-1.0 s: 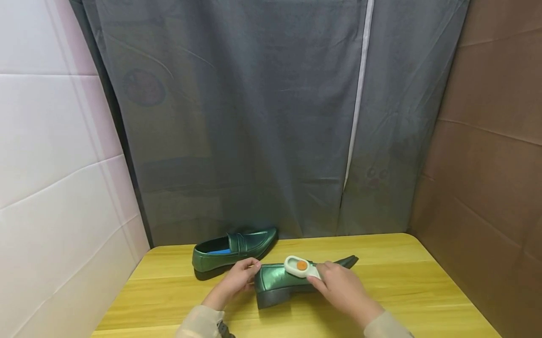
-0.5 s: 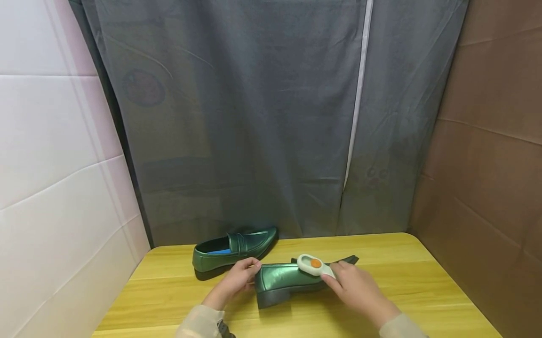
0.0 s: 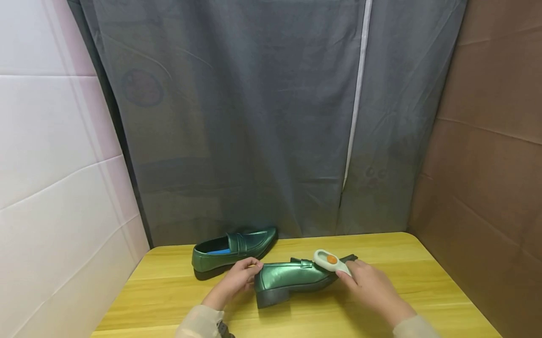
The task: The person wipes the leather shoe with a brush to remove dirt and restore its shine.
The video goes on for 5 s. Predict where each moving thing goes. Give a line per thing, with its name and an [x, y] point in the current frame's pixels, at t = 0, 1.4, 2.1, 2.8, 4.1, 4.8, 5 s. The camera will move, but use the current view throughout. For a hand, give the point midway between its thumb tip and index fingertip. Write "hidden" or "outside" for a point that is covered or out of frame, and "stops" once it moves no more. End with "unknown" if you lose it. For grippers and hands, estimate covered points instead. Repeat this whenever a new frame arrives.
white shoe brush with orange button: [333, 262] [358, 261] [360, 265] [358, 271] [340, 283] [332, 281] [332, 280]
left hand: [253, 265] [255, 265] [254, 269] [253, 280] [257, 272] stops
right hand: [328, 273] [351, 271] [353, 276] [352, 282] [335, 294] [327, 295] [325, 295]

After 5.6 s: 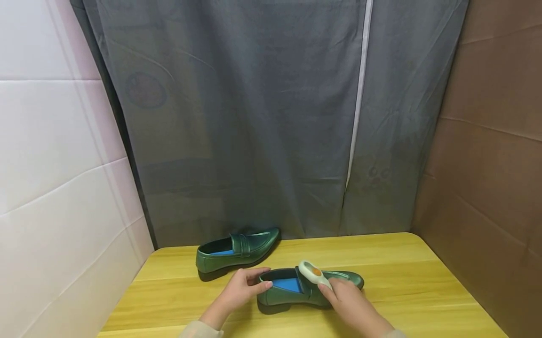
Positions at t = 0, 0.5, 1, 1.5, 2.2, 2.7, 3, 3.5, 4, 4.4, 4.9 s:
white shoe brush with orange button: [315, 275] [312, 271] [318, 270] [323, 270] [334, 274] [345, 273] [351, 273] [363, 274] [371, 275] stops
right hand: [309, 288] [307, 285] [312, 284] [318, 284] [329, 286] [341, 286] [346, 286] [357, 288] [365, 289] stops

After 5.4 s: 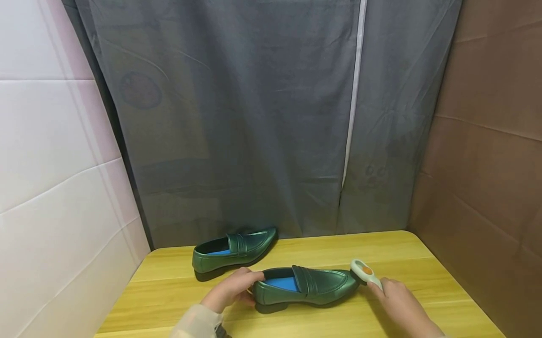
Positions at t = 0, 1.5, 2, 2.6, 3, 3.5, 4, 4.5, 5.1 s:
green leather loafer: [306, 287] [302, 272] [303, 273] [304, 278] [305, 281] [306, 285] stops
white shoe brush with orange button: [367, 273] [361, 270] [364, 269] [362, 267] [362, 268] [364, 271] [362, 273] [360, 274] [349, 273]
left hand: [253, 283] [251, 269] [250, 266] [251, 282] [254, 285] [254, 286] [253, 284] [250, 286] [250, 289]
right hand: [362, 287] [356, 285] [358, 283] [356, 282] [356, 283] [357, 286] [355, 288] [354, 289] [342, 286]

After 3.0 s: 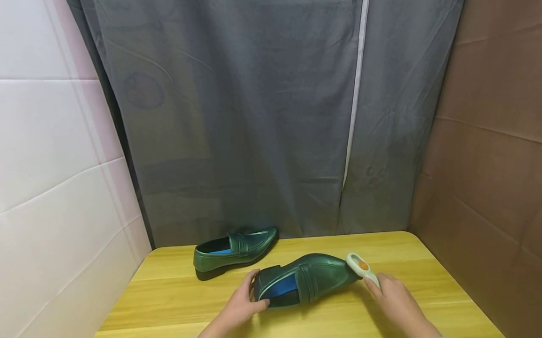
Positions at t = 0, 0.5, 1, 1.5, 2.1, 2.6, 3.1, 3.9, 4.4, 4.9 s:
white shoe brush with orange button: [362, 268] [364, 271] [362, 273] [360, 274] [349, 273] [332, 277] [316, 280] [293, 284] [280, 289] [267, 292]
left hand: [254, 284] [254, 285] [253, 284] [251, 286] [251, 288] [251, 290] [249, 294] stops
right hand: [356, 283] [357, 286] [355, 288] [354, 289] [342, 286] [326, 290] [312, 291] [293, 293] [280, 297] [269, 298]

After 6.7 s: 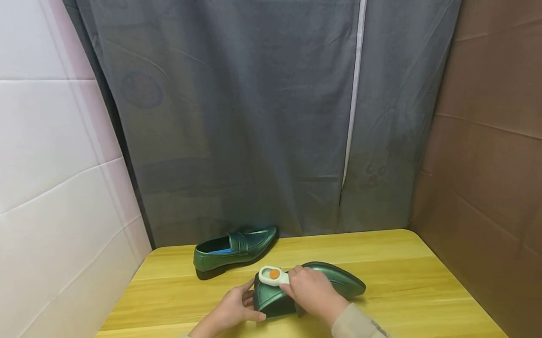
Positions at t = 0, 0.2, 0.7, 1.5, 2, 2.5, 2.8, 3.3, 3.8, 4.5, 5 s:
white shoe brush with orange button: [274, 276] [281, 273] [295, 270] [326, 267] [342, 269] [361, 275] [367, 278] [371, 280] [365, 280] [344, 278] [327, 278]
right hand: [276, 283] [282, 280] [296, 277] [323, 277] [339, 281] [356, 288] [363, 291] [366, 293] [361, 292] [340, 288] [324, 287]

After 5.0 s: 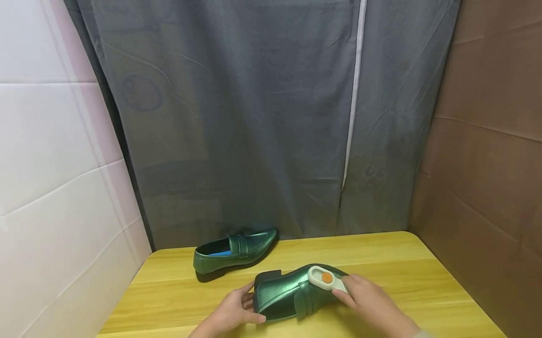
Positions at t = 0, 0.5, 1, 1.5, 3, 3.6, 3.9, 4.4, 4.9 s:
white shoe brush with orange button: [327, 280] [309, 281] [290, 287] [276, 291] [274, 281] [294, 275] [306, 273] [328, 273] [349, 278]
right hand: [324, 289] [308, 291] [291, 295] [279, 297] [275, 286] [295, 282] [306, 281] [326, 283] [346, 290]

